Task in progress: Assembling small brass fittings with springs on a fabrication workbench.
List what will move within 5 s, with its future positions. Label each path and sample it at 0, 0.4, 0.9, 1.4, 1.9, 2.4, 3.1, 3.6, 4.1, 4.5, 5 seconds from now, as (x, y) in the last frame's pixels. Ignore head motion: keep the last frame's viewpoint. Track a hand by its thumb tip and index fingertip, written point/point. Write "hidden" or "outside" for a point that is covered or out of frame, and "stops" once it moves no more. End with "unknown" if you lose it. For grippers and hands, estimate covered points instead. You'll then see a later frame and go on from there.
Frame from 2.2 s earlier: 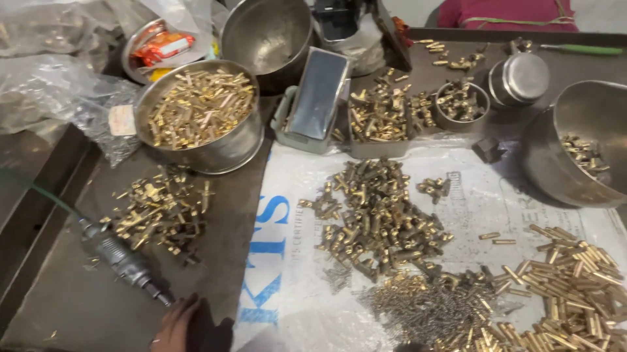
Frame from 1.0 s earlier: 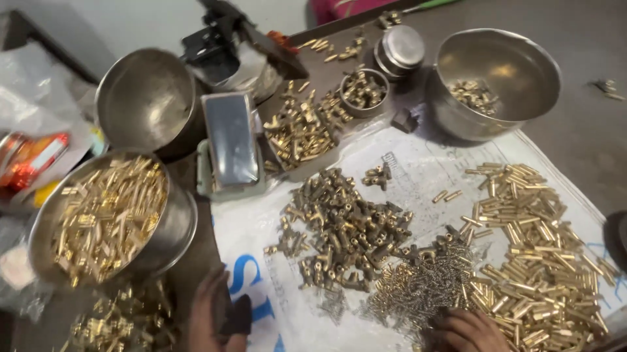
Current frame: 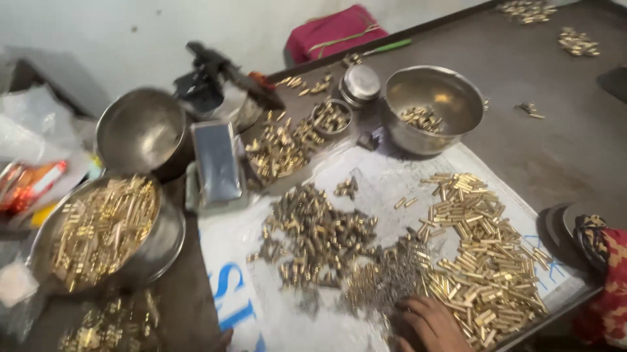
brass fitting: hidden hidden hidden hidden hidden (333, 299) (350, 318) (342, 309) (345, 308) (360, 315) hidden
small brass tube: hidden hidden hidden hidden hidden hidden hidden hidden (395, 209) (367, 302) hidden
left hand: (232, 341)/(227, 328) outside (200, 337)/(211, 293) (332, 308)/(346, 295) (349, 317)/(354, 320) (340, 316)/(340, 294) (355, 341)/(362, 316) (345, 328)/(354, 308) (348, 324)/(355, 302) (364, 335)/(371, 320) (352, 319)/(359, 330)
right hand: (403, 331)/(406, 312) (411, 341)/(413, 319) (407, 232)/(400, 222) (412, 237)/(406, 225) (380, 255)/(375, 244) (365, 257)/(370, 252) (372, 306)/(361, 292) (357, 301)/(348, 293) (399, 216)/(396, 208) (376, 296)/(366, 291) (374, 312)/(364, 298)

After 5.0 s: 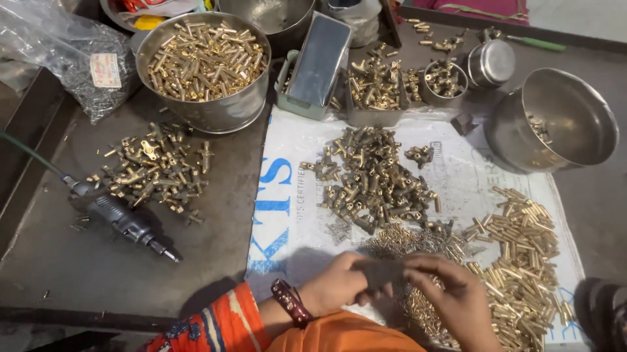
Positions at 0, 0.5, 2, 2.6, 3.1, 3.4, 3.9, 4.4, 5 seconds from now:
brass fitting: hidden hidden (345, 246) (359, 271) (364, 275) (369, 285) (363, 273) (376, 284) (368, 279)
small brass tube: hidden hidden hidden hidden hidden hidden (463, 199) (383, 278) hidden
left hand: (386, 278)/(386, 290) (375, 270)/(386, 286) (351, 262)/(358, 243) (357, 286)/(362, 279) (365, 288)/(379, 281) (368, 298)/(378, 286) (367, 284)/(378, 275) (376, 300)/(382, 294) (375, 274)/(378, 290)
right hand: (405, 284)/(401, 267) (402, 294)/(401, 284) (377, 240)/(377, 224) (383, 250)/(381, 235) (380, 277)/(381, 270) (392, 282)/(393, 274) (463, 208)/(463, 202) (398, 276)/(391, 271) (402, 290)/(401, 275)

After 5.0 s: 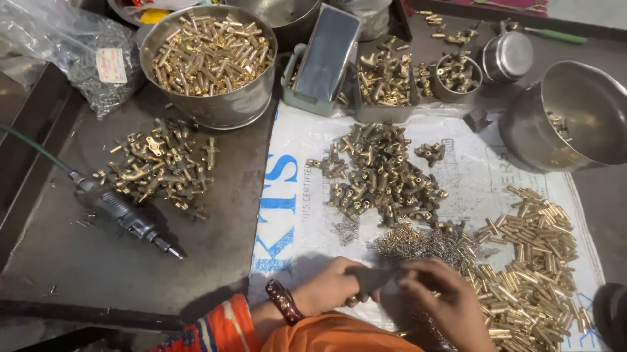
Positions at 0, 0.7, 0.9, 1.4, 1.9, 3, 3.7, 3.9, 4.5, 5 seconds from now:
brass fitting: (368, 283) (358, 277) (352, 273) (352, 280) (365, 285) hidden hidden hidden hidden hidden
small brass tube: hidden hidden hidden hidden hidden hidden hidden hidden (471, 219) (390, 280)
left hand: (375, 278)/(379, 294) (363, 249)/(371, 284) (359, 244)/(365, 276) (359, 255)/(368, 268) (368, 267)/(381, 275) (375, 270)/(381, 280) (382, 288)/(391, 279) (385, 292)/(397, 281) (369, 285)/(380, 280) (373, 301)/(390, 292)
right hand: (404, 294)/(403, 279) (410, 271)/(413, 261) (388, 275)/(385, 263) (376, 288)/(375, 274) (386, 289)/(388, 280) (452, 225)/(460, 204) (395, 279)/(396, 269) (414, 273)/(412, 264) (471, 223)/(474, 217) (403, 281)/(395, 272)

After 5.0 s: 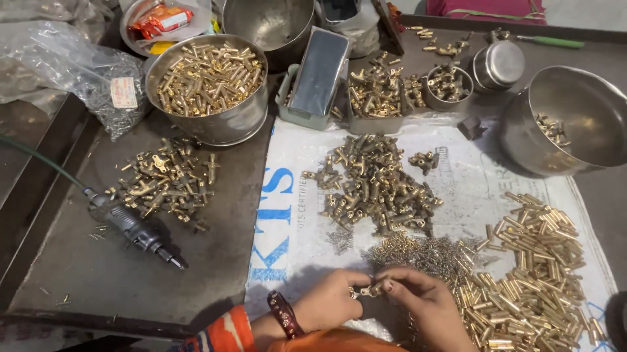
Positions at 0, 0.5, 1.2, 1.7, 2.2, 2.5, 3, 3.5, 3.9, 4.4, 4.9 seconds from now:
brass fitting: (364, 291) (358, 287) (348, 281) (339, 275) (342, 293) hidden hidden hidden hidden hidden hidden
brass fitting: hidden hidden hidden hidden hidden (312, 175) (316, 171) (314, 231) (341, 273) (346, 275) (354, 277)
left hand: (362, 308)/(378, 298) (363, 286)/(370, 298) (351, 257)/(359, 280) (342, 248)/(351, 262) (350, 269)/(358, 285) (285, 243)/(287, 231) (308, 179)/(313, 172) (317, 246)/(329, 228) (337, 292)/(352, 284) (343, 292)/(355, 281) (351, 290)/(371, 281)
right hand: (392, 287)/(384, 278) (377, 297)/(372, 286) (391, 293)/(391, 279) (357, 281)/(357, 262) (362, 295)/(361, 287) (369, 305)/(371, 298) (374, 295)/(376, 286) (354, 243)/(348, 224) (339, 233)/(333, 221) (361, 274)/(362, 264) (483, 221)/(489, 216)

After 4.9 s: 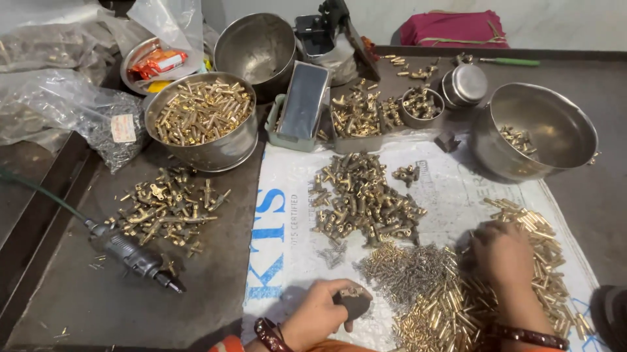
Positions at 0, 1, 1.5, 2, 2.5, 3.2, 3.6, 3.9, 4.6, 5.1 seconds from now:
brass fitting: (353, 292) (361, 303) (356, 302) (341, 302) (339, 288) (335, 278) (345, 267) (346, 279) (357, 287) (353, 288)
left hand: (351, 306)/(370, 295) (358, 318)/(369, 307) (349, 319)/(358, 317) (350, 281)/(354, 309) (349, 269)/(353, 296) (335, 254)/(342, 283) (346, 242)/(359, 270) (348, 257)/(356, 283) (356, 269)/(371, 277) (352, 275)/(368, 284)
right hand: (473, 232)/(479, 226) (381, 300)/(377, 283) (372, 300)/(370, 277) (366, 286)/(360, 265) (434, 275)/(434, 257) (425, 277)/(424, 262) (387, 276)/(389, 271) (386, 268)/(387, 260) (374, 292)/(375, 283) (367, 295)/(368, 286)

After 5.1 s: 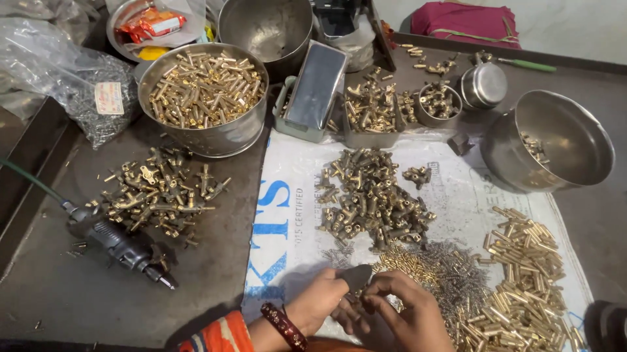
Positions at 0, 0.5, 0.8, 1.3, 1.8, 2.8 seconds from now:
brass fitting: hidden (399, 232) (396, 232) (365, 273) (360, 293) (364, 296)
left hand: (357, 281)/(372, 290) (363, 285)/(360, 299) (362, 297)/(375, 297) (351, 275)/(363, 270) (358, 308)/(376, 300) (365, 315)/(382, 304)
right hand: (372, 302)/(373, 292) (412, 241)/(412, 232) (404, 241)/(406, 228) (382, 265)/(383, 253) (388, 254)/(391, 249) (388, 295)/(388, 287)

